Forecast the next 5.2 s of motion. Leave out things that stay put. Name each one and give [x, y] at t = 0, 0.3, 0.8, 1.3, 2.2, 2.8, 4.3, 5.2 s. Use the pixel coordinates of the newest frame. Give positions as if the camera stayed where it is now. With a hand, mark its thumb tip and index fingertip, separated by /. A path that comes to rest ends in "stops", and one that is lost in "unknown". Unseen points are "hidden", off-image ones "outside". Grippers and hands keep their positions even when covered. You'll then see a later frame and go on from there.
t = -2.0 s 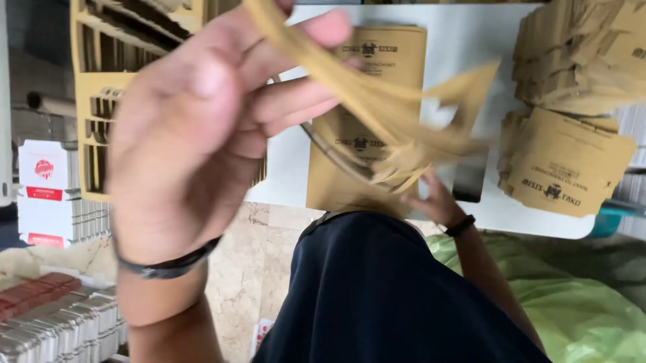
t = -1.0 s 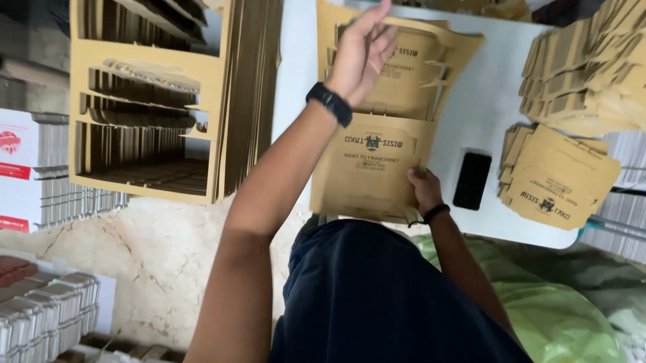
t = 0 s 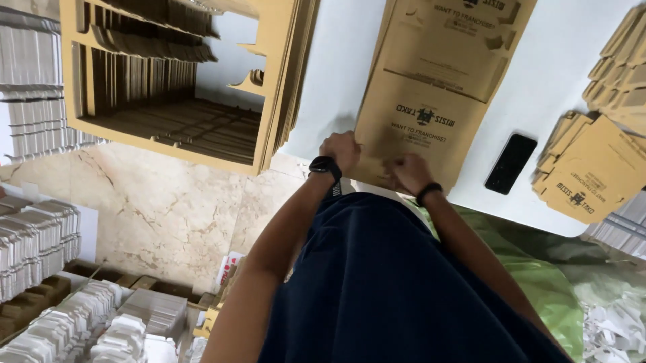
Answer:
brown die-cut cardboard frames: [434, 86] [434, 88] [435, 85] [434, 87] [422, 95] [427, 95] [423, 98] [426, 100]
left hand: [356, 144]/[350, 144] [361, 147]/[355, 149] [367, 170]/[361, 171] [352, 170]/[355, 165] [372, 172]/[353, 144] [404, 134]/[408, 117] [380, 96]/[365, 110] [362, 129]/[355, 126]
right hand: [387, 170]/[385, 171] [366, 162]/[374, 173] [359, 156]/[373, 171] [390, 173]/[407, 182] [433, 200]/[426, 209] [437, 196]/[423, 213] [377, 118]/[380, 134] [370, 130]/[379, 144]

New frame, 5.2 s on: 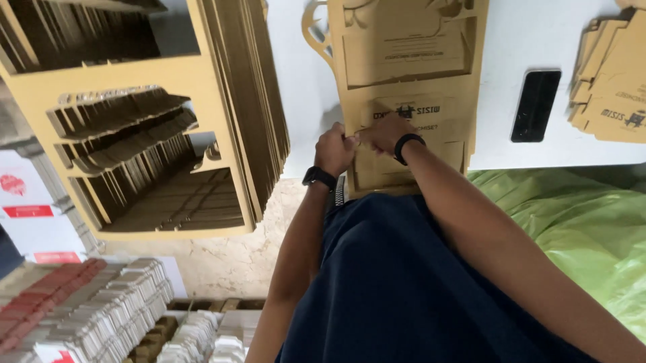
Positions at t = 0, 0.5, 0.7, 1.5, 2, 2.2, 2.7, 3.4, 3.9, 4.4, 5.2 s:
brown die-cut cardboard frames: [408, 86] [408, 87] [408, 86] [406, 86] [402, 86] [399, 88] [393, 86] [405, 92] [396, 86] [406, 91] [387, 84]
left hand: [352, 137]/[345, 135] [363, 147]/[348, 145] [363, 141]/[351, 144] [373, 137]/[365, 117] [352, 136]/[340, 127] [348, 132]/[337, 123] [345, 133]/[333, 121] [441, 121]/[383, 84] [442, 115]/[378, 82] [449, 123]/[390, 82] [431, 119]/[385, 84]
right hand: [359, 138]/[372, 149] [376, 163]/[386, 167] [370, 156]/[383, 163] [369, 121]/[374, 125] [438, 127]/[444, 126] [453, 133]/[468, 122] [447, 103]/[468, 99] [444, 116]/[447, 113] [433, 103]/[449, 112] [453, 130]/[458, 123] [439, 132]/[452, 133]

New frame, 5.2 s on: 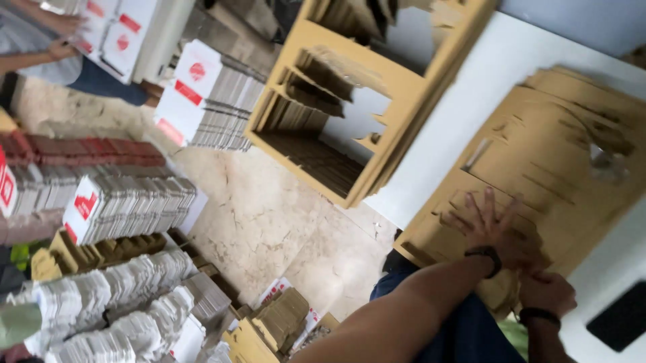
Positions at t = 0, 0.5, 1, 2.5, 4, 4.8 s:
left hand: [539, 246]/[517, 193] [537, 255]/[529, 196] [512, 269]/[521, 224] [525, 258]/[523, 218] [513, 259]/[528, 236] [490, 241]/[499, 223]

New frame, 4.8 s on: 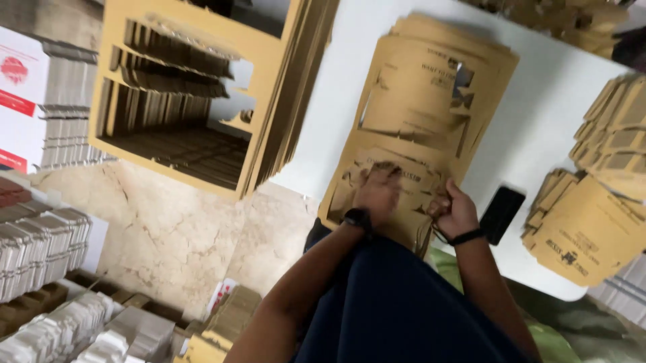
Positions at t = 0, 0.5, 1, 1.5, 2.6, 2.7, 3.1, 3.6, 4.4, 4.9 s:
brown die-cut cardboard frames: [409, 146] [406, 145] [404, 154] [384, 196] [364, 310] [365, 331] outside outside outside outside
left hand: [398, 191]/[401, 173] [363, 150]/[359, 122] [349, 158]/[349, 127] [332, 210]/[326, 186] [299, 338]/[304, 346] outside outside outside outside outside
right hand: [448, 174]/[448, 194] [450, 175]/[446, 192] [455, 176]/[437, 185] [432, 207]/[417, 213] [432, 314]/[398, 309] [422, 305]/[393, 298] [372, 290]/[361, 305] [311, 306]/[303, 272] [272, 308]/[271, 299] [307, 232]/[302, 226]

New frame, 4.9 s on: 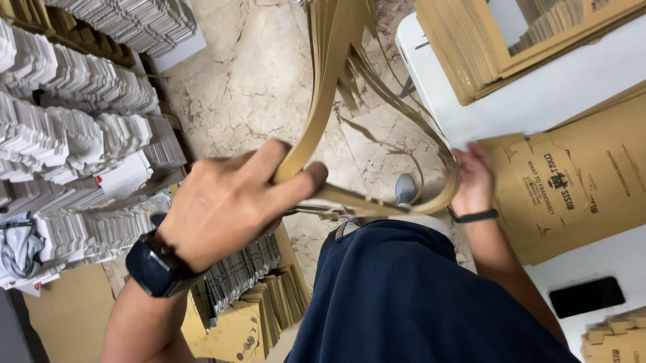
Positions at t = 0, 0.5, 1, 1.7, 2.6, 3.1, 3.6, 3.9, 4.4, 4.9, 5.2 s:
brown die-cut cardboard frames: [358, 197] [347, 137] [326, 138] outside outside outside [560, 16] outside outside stops
brown printed box cutouts: [535, 192] [535, 192] [535, 192] [535, 192] [535, 192] [535, 192] [535, 192] [535, 192] [510, 210] [523, 199] [516, 199]
left hand: [297, 167]/[306, 168] [263, 145]/[272, 121] [248, 156]/[247, 129] outside outside outside outside outside outside [333, 78]/[332, 72] [328, 95]/[329, 88]
right hand: [467, 154]/[466, 146] [351, 164]/[383, 131] [346, 172]/[360, 135] [570, 36]/outside outside outside outside outside [484, 235]/[473, 245] [487, 201]/[483, 197] [483, 202]/[478, 203]

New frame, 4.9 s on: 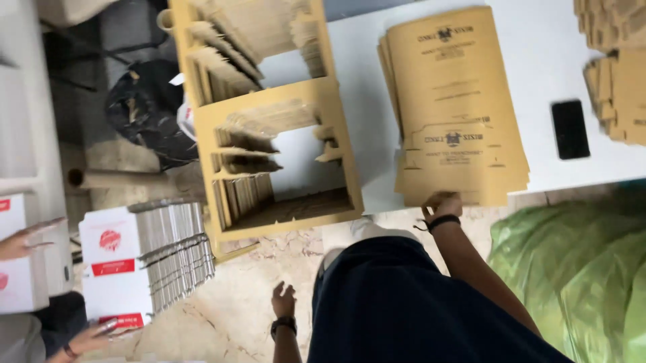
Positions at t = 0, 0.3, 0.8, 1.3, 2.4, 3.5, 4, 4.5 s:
brown printed box cutouts: [454, 163] [451, 165] [467, 188] [529, 203] outside outside stops
stack of brown printed cardboard sheets: [452, 99] [452, 99] [452, 99] [452, 99] [452, 99] [456, 102] [460, 106] [471, 103]
left hand: [291, 286]/[284, 282] [305, 299]/[298, 293] [368, 311]/[363, 304] [421, 246]/[415, 235] [451, 259]/[441, 256] [425, 191]/[412, 186] [429, 190]/[418, 189] [453, 176]/[435, 178]
right hand: [449, 196]/[444, 195] [448, 193]/[447, 196] [478, 204]/[469, 203] [547, 202]/[556, 193] outside [509, 178]/[523, 162] [516, 176]/[530, 157] [526, 153]/[529, 145]

